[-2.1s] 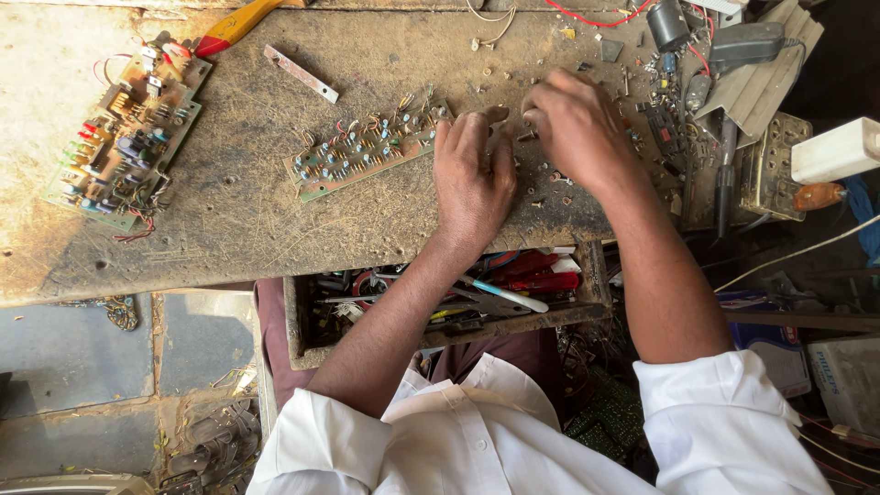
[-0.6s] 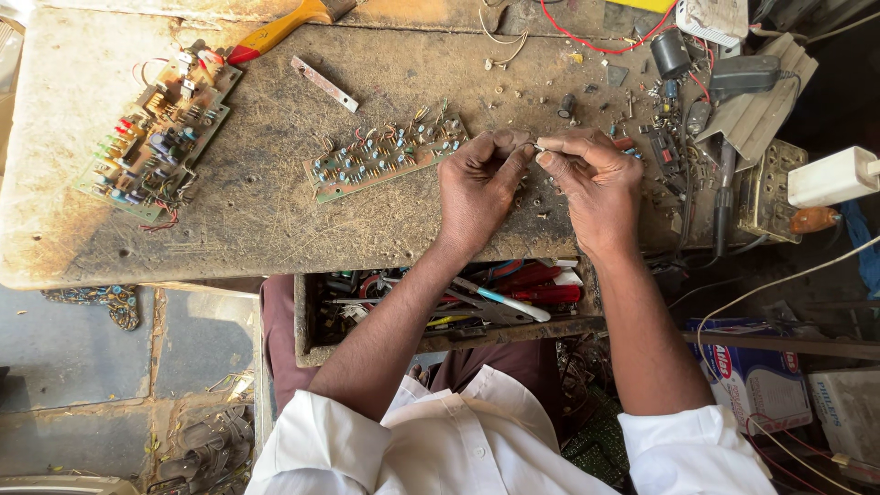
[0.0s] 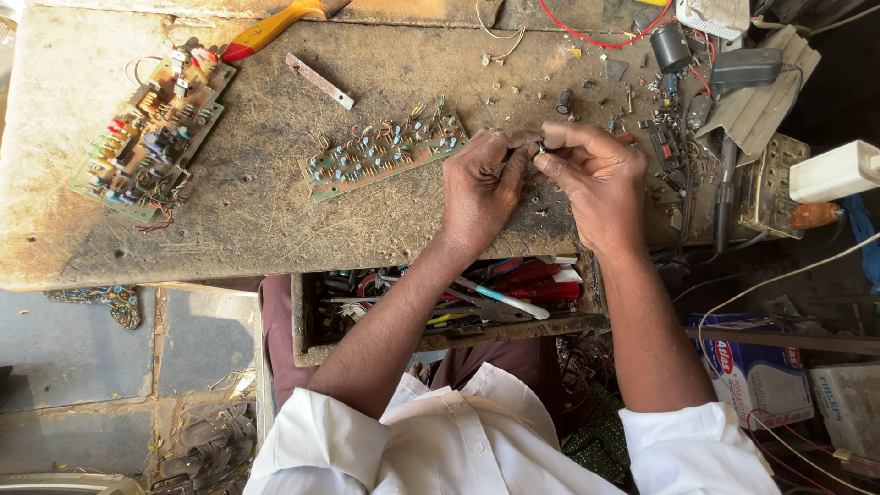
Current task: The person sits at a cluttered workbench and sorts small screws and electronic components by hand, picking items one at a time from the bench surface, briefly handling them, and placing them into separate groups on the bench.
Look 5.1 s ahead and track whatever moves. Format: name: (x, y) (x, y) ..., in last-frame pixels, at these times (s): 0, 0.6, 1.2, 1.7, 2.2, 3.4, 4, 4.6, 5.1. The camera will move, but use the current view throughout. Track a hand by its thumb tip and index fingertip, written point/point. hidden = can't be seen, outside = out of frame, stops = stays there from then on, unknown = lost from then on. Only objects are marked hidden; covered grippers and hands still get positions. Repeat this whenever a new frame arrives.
small metal nut: (542, 146) (547, 139) (596, 149) (592, 154) (554, 172) (562, 166) (634, 150) (625, 156) (623, 156)
left hand: (527, 151)/(530, 133) (523, 152)/(528, 120) (508, 127)/(524, 129) (514, 120)/(523, 127) (525, 160)/(528, 151) (556, 179)/(558, 161) (556, 152)/(553, 150) (565, 163)/(562, 158) (567, 156)/(578, 163)
right hand: (540, 161)/(547, 130) (546, 153)/(554, 143) (594, 157)/(605, 153) (589, 160)/(600, 158) (559, 172)/(567, 165) (557, 185)/(568, 176) (630, 159)/(643, 152) (624, 167)/(636, 159) (621, 166)/(633, 157)

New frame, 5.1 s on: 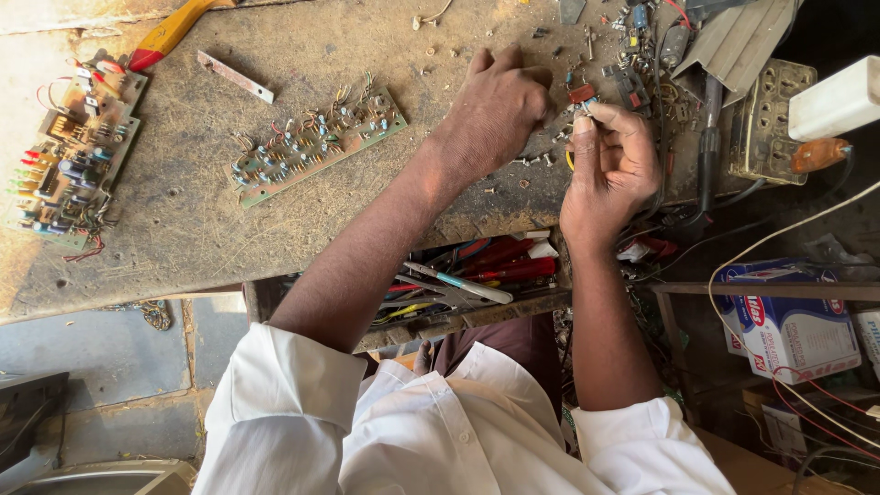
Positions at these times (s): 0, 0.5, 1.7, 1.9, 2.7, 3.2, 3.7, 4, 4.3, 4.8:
small metal nut: (583, 110) (569, 113) (491, 145) (491, 145) (498, 149) (496, 150) (495, 152) (496, 152) (532, 124) (574, 108)
small metal screw: hidden (505, 99) (484, 143) (484, 144) (491, 153) (493, 156) (487, 154) (490, 156) (465, 137) hidden
left hand: (529, 116)/(543, 123) (494, 113)/(505, 106) (478, 150)/(483, 146) (478, 152)/(482, 150) (485, 160)/(488, 160) (487, 164)/(487, 165) (486, 161)/(487, 161) (489, 163)/(490, 160) (461, 144)/(463, 138) (485, 122)/(481, 122)
right hand: (583, 122)/(594, 109) (573, 122)/(581, 107) (497, 151)/(499, 138) (496, 150)/(499, 141) (506, 142)/(509, 173) (512, 137)/(511, 178) (504, 148)/(503, 161) (506, 150)/(506, 157) (546, 132)/(562, 138) (582, 115)/(589, 101)

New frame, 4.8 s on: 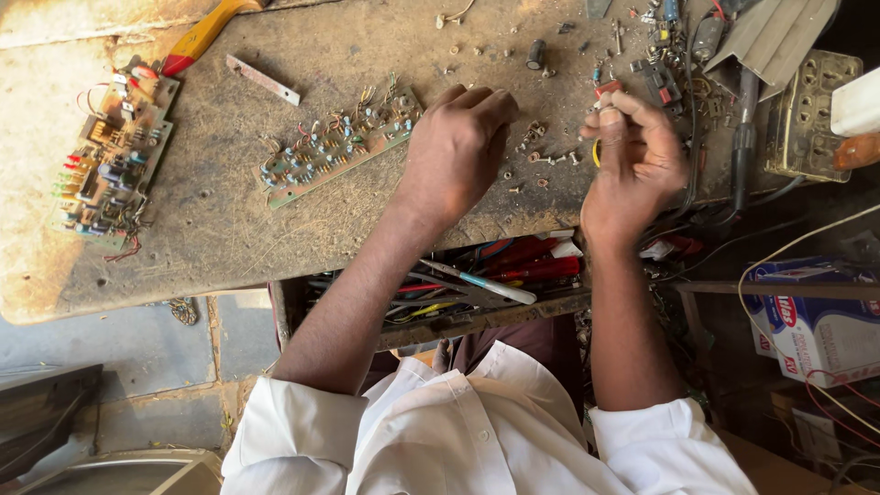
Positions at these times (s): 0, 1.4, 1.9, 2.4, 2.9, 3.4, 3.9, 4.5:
small metal nut: (602, 104) (596, 109) (584, 111) (529, 129) stops
small metal screw: hidden hidden (514, 114) (513, 120) (516, 129) stops
left hand: (510, 120)/(506, 120) (520, 129)/(535, 94) (505, 128)/(492, 106) (504, 132)/(495, 116) (508, 138)/(501, 119) (510, 140)/(498, 118) (514, 145)/(505, 128) (513, 142)/(507, 128)
right hand: (611, 111)/(618, 97) (600, 115)/(604, 99) (587, 121)/(591, 105) (532, 141)/(545, 128) (527, 145)/(538, 134) (532, 145)/(542, 126) (533, 146)/(541, 130) (532, 143)/(538, 134)

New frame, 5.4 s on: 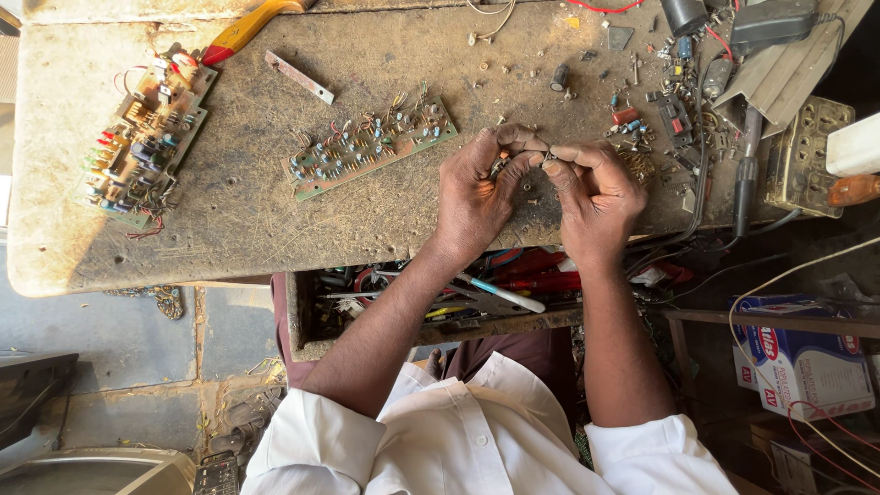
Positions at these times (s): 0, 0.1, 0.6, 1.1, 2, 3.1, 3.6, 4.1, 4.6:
small metal screw: (542, 153) (544, 154) (546, 158) (550, 160) (558, 159) hidden hidden hidden hidden
left hand: (534, 157)/(529, 144) (535, 158)/(531, 144) (536, 162)/(533, 146) (538, 162)/(534, 148) (544, 163)/(538, 148) (466, 163)/(469, 142) (473, 165)/(475, 151) (521, 158)/(548, 150) (534, 116)/(536, 122)
right hand: (548, 163)/(559, 153) (548, 163)/(560, 152) (559, 153)/(557, 166) (569, 150)/(559, 164) (581, 138)/(560, 172) (592, 159)/(591, 144) (595, 136)/(601, 134) (604, 136)/(610, 129) (600, 133)/(610, 126)

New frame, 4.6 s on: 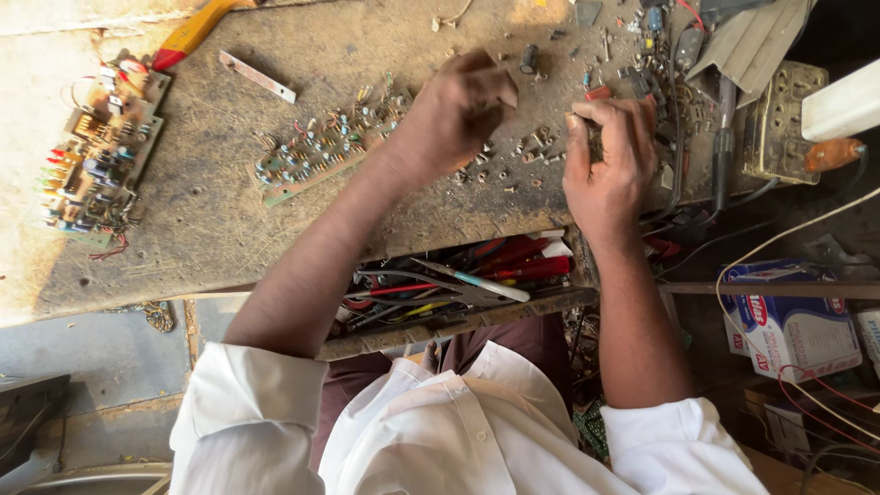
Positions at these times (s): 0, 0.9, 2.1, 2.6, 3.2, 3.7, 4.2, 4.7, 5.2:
small metal screw: (512, 107) (531, 110) (525, 115) (524, 112) (527, 108) (523, 105) (526, 112) (532, 106) (533, 100)
left hand: (505, 100)/(508, 106) (518, 110)/(512, 95) (517, 115)/(514, 90) (515, 117)/(512, 92) (515, 112)/(513, 91) (510, 112)/(509, 84) (514, 119)/(508, 91) (524, 111)/(520, 82) (523, 103)/(520, 70)
right hand: (572, 113)/(581, 105) (538, 121)/(547, 108) (534, 122)/(541, 113) (537, 119)/(544, 115) (537, 116)/(544, 113) (534, 111)/(539, 111) (536, 109)/(540, 123) (549, 106)/(547, 121) (544, 110)/(548, 102)

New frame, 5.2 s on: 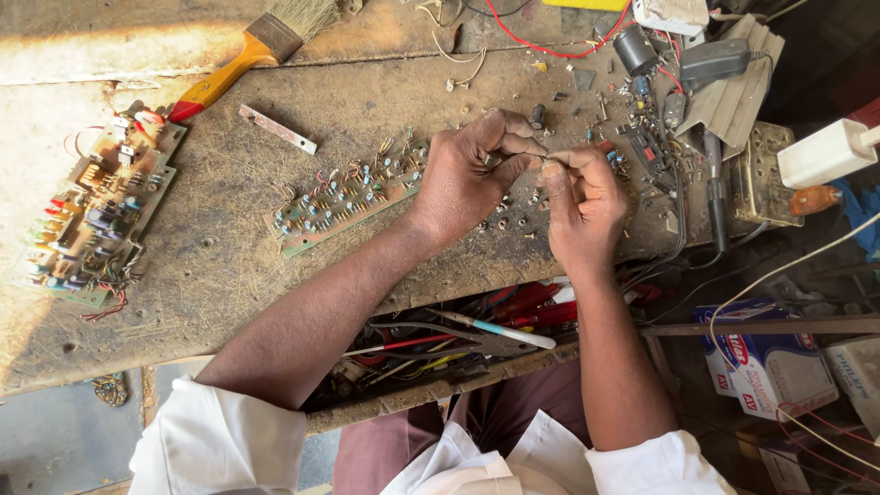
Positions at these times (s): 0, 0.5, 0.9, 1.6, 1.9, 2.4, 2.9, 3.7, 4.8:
small metal nut: (547, 158) (543, 162) (545, 161) (544, 160) (541, 162) (541, 163) (540, 164) (538, 164) (539, 175)
small metal screw: (542, 157) (539, 160) (539, 161) (539, 158) (537, 161) (536, 161) (534, 161) (533, 163) (536, 175)
left hand: (532, 160)/(530, 130) (530, 166)/(526, 134) (525, 164)/(524, 134) (526, 163)/(524, 130) (527, 164)/(525, 133) (528, 163)/(523, 135) (526, 164)/(523, 138) (524, 166)/(520, 144) (526, 179)/(523, 155)
right hand: (548, 166)/(551, 159) (544, 171)/(551, 158) (546, 169)/(553, 159) (546, 169)/(553, 155) (545, 170)/(552, 160) (542, 173)/(547, 160) (542, 172)/(549, 161) (542, 172)/(543, 167) (542, 168)/(539, 194)

